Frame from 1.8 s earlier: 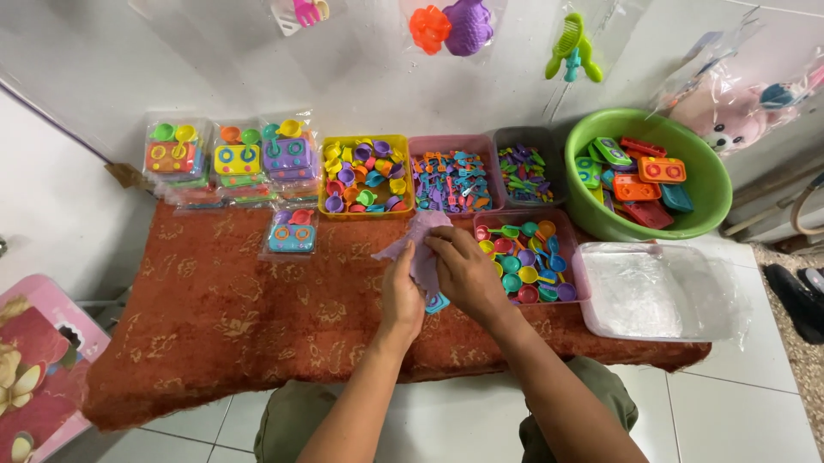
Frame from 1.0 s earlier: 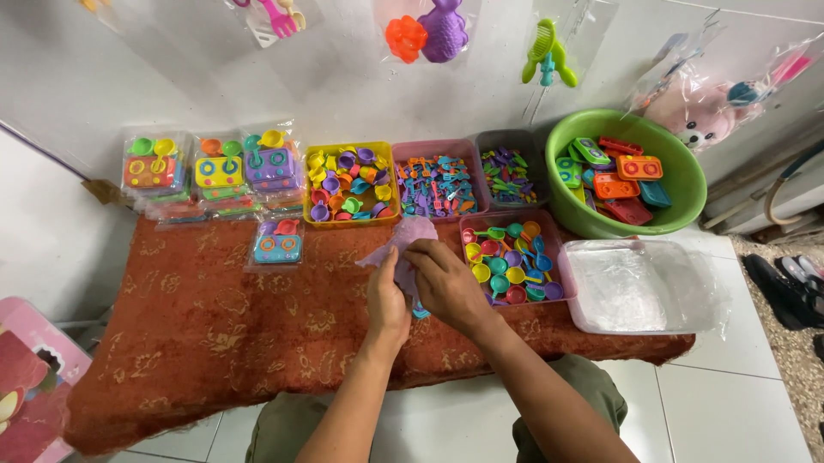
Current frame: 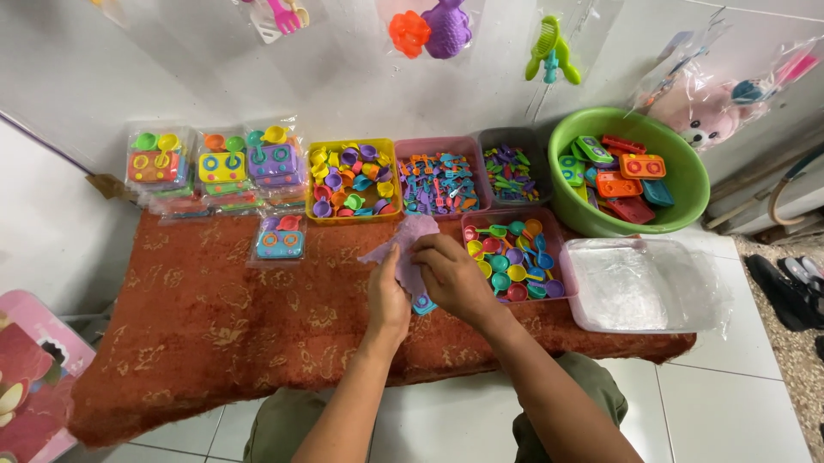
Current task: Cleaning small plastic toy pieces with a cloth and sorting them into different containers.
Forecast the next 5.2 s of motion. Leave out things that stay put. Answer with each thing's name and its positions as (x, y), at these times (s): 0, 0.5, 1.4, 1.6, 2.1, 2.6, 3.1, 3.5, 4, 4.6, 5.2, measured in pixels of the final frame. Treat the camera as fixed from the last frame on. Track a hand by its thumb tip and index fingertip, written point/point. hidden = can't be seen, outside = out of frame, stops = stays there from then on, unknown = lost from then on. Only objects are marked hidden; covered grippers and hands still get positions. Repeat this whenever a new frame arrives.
right hand: (422, 260)/(412, 261) (430, 246)/(419, 249) (423, 263)/(411, 270) (430, 254)/(419, 259) (425, 263)/(414, 270) (432, 251)/(421, 256) (421, 260)/(410, 267) (422, 261)/(410, 266) (431, 247)/(422, 252) (421, 261)/(411, 267) (443, 235)/(435, 232)

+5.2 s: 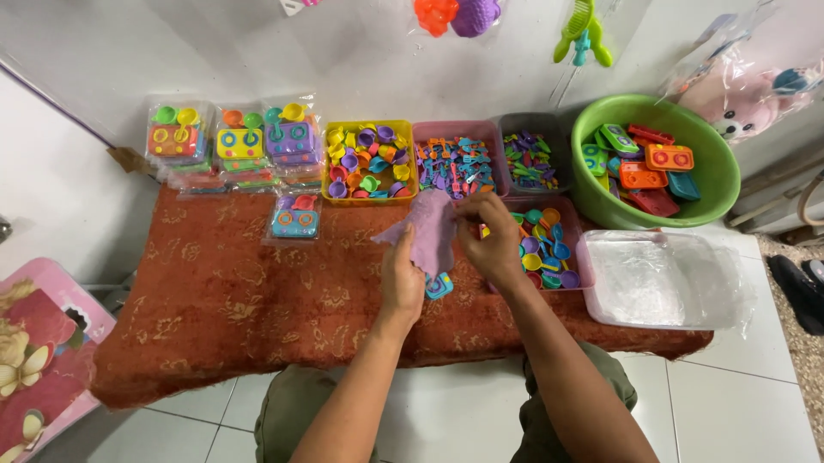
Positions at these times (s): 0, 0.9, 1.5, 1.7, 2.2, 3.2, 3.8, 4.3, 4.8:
purple cleaning cloth: (427, 231) (396, 223) (381, 216) (376, 217) (370, 212) (367, 209) (368, 208) (369, 208) (382, 201)
small orange toy utensil: (456, 219) (434, 242) (420, 257) stops
left hand: (413, 226)/(431, 222) (385, 208)/(396, 211) (369, 201)/(386, 208) (363, 206)/(377, 210) (358, 200)/(369, 203) (352, 192)/(359, 194) (350, 198)/(361, 196) (348, 195)/(361, 196) (386, 208)/(389, 200)
right hand: (462, 218)/(454, 214) (437, 258)/(432, 249) (456, 179)/(465, 173) (472, 174)/(474, 172) (476, 154)/(475, 152) (472, 155)/(474, 145) (462, 165)/(459, 161) (445, 181)/(447, 176) (426, 208)/(425, 197)

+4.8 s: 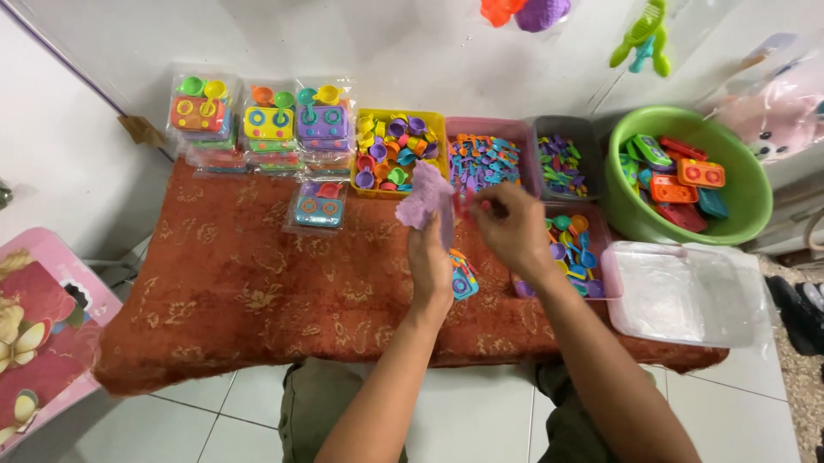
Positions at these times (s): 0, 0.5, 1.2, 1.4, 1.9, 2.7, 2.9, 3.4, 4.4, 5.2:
purple cleaning cloth: (427, 201) (470, 231) (480, 227) (478, 230) (499, 245) (491, 243) (489, 245) (491, 242) (492, 227) (495, 226)
red toy cutlery set: (469, 205) (469, 220) (466, 218) (484, 209) hidden hidden hidden hidden (494, 202) (496, 203)
left hand: (435, 209)/(433, 199) (451, 215)/(454, 215) (462, 213)/(456, 217) (494, 215)/(491, 223) (495, 230)/(486, 206) (492, 224)/(489, 214) (490, 222)/(486, 214) (492, 224)/(487, 210) (487, 212)/(476, 215) (491, 222)/(478, 212)
right hand: (469, 211)/(470, 199) (529, 209)/(527, 198) (493, 222)/(488, 224) (493, 214)/(490, 215) (502, 228)/(513, 235) (496, 221)/(496, 220) (497, 219)/(495, 231) (498, 219)/(502, 222) (494, 220)/(495, 225) (497, 211)/(502, 225)

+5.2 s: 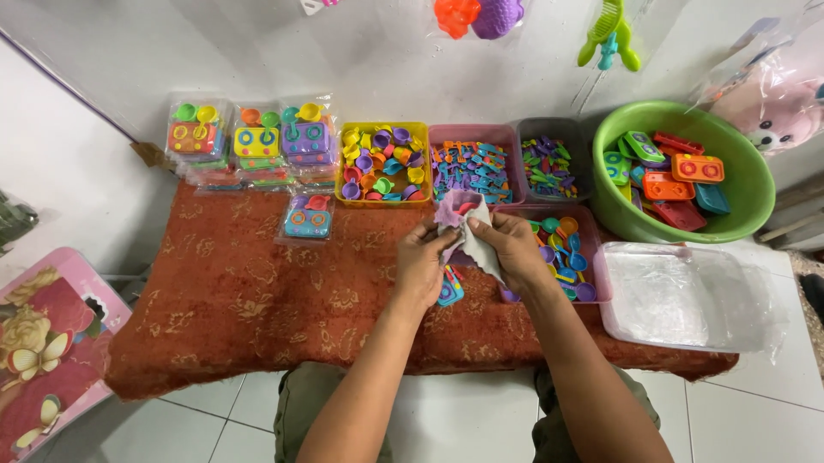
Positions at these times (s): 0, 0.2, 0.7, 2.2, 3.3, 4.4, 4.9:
purple cleaning cloth: (465, 231) (462, 233) (461, 229) (456, 215) (463, 225) (462, 234) (460, 240)
red toy cutlery set: (465, 208) (462, 206) (462, 207) (455, 193) (472, 201) (465, 208) (461, 230)
left hand: (461, 228)/(449, 218) (456, 218)/(444, 218) (456, 224)/(445, 220) (456, 221)/(444, 217) (468, 229)/(460, 221) (453, 219)/(455, 218) (440, 216)/(439, 212)
right hand: (464, 217)/(472, 230) (466, 217)/(466, 231) (458, 221)/(462, 231) (468, 223)/(470, 230) (481, 209)/(471, 216) (470, 210)/(472, 224) (490, 206)/(476, 226)

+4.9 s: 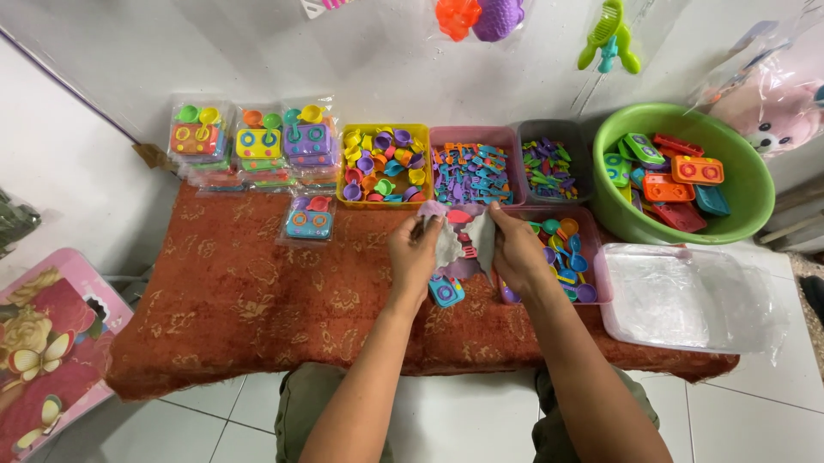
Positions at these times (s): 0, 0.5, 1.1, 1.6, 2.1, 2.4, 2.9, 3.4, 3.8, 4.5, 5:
purple cleaning cloth: (461, 239) (464, 248) (466, 248) (461, 240) (462, 235) (466, 225) (462, 223) (464, 226) (465, 227) (466, 216) (466, 217)
red toy cutlery set: (462, 230) hidden hidden hidden (463, 217) (473, 207) (465, 201) (468, 202) (469, 203) (466, 190) (463, 189)
left hand: (441, 216)/(440, 211) (461, 230)/(460, 222) (461, 233)/(465, 226) (461, 228)/(455, 219) (449, 221)/(442, 208) (467, 230)/(458, 217) (449, 218)/(449, 215) (454, 216)/(456, 220) (462, 223)/(462, 225) stops
right hand: (491, 206)/(477, 226) (464, 226)/(473, 232) (466, 227)/(472, 227) (465, 223)/(468, 219) (456, 234)/(462, 233) (468, 219)/(474, 222) (463, 225)/(467, 226) (466, 226)/(467, 225) (466, 224)/(472, 225) (467, 229)/(477, 221) (465, 227)/(476, 219)

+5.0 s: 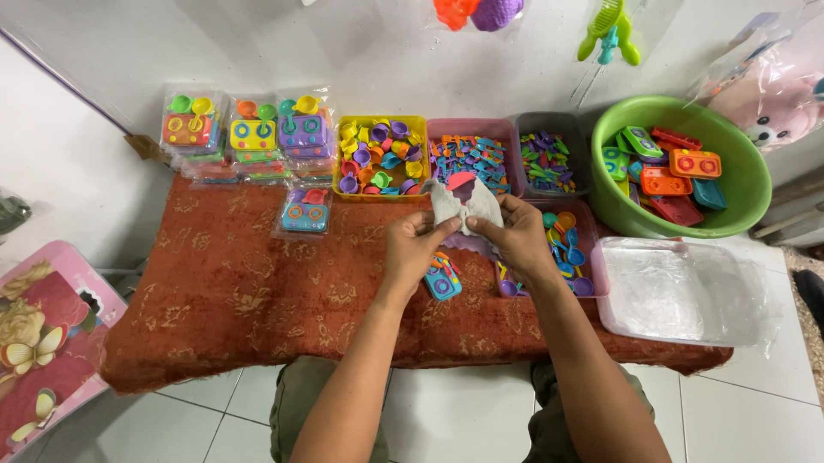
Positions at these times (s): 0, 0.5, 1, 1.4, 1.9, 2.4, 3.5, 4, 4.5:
purple cleaning cloth: (463, 210) (445, 209) (399, 200) (362, 210) (321, 202) (286, 193) (295, 222) (297, 223) (394, 231)
red toy cutlery set: (461, 181) (461, 204) (461, 222) (422, 270) (422, 270) (422, 270) (422, 270) (422, 270) hidden
yellow toy cup: hidden hidden hidden hidden hidden hidden hidden (400, 150) (411, 219)
left hand: (464, 220)/(457, 218) (452, 221)/(456, 241) (384, 200)/(395, 203) (309, 192)/(325, 187) (268, 191)/(284, 189) (243, 193)/(259, 184) (263, 213)/(288, 215) (276, 214)/(291, 213) (415, 216)/(406, 214)
right hand: (463, 220)/(474, 212) (445, 231)/(447, 202) (472, 216)/(467, 206) (464, 242)/(452, 221) (462, 229)/(456, 220) (471, 227)/(465, 241) (355, 164)/(363, 154) (400, 162)/(411, 140) (408, 233)/(418, 191)

